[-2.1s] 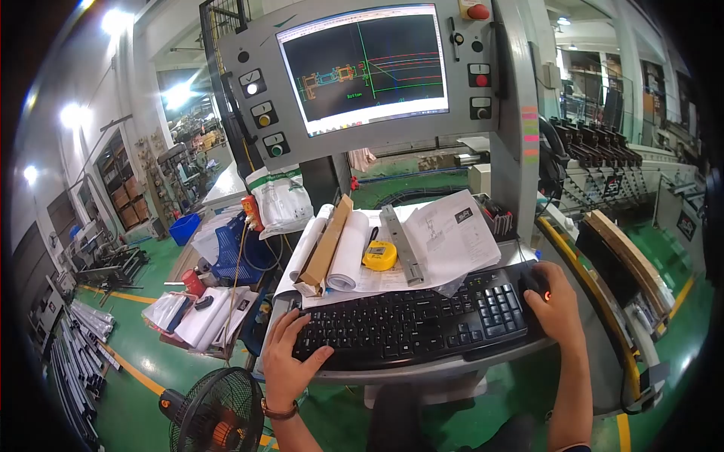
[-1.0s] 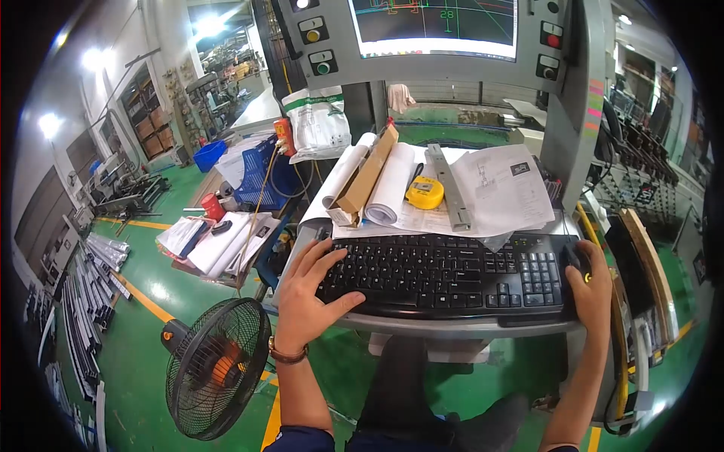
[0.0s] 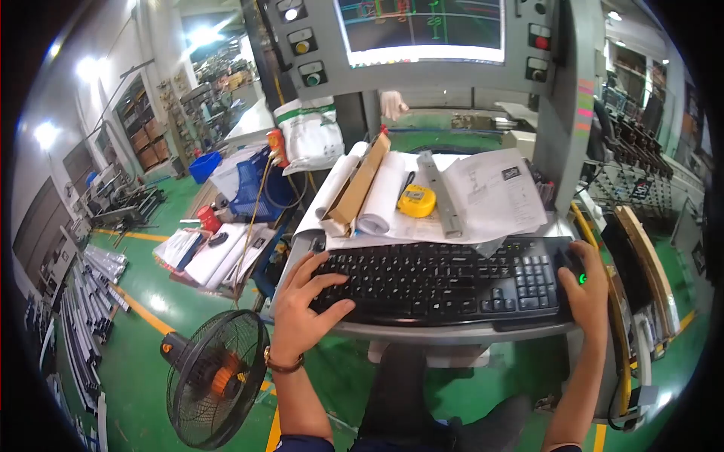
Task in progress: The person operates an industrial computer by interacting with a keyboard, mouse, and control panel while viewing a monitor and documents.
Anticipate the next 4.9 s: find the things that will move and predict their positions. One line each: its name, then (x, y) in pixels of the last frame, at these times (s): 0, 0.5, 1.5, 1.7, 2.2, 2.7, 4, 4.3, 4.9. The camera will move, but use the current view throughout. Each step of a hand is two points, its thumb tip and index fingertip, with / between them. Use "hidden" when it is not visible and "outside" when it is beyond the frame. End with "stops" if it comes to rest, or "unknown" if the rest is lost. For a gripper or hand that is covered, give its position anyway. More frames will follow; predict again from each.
left hand: (348, 306)/(338, 280) (352, 299)/(328, 262) (354, 300)/(329, 264) (353, 300)/(329, 264) (353, 300)/(329, 265) (354, 300)/(329, 264) (351, 293)/(322, 249) (351, 289)/(320, 247) (354, 295)/(320, 250)

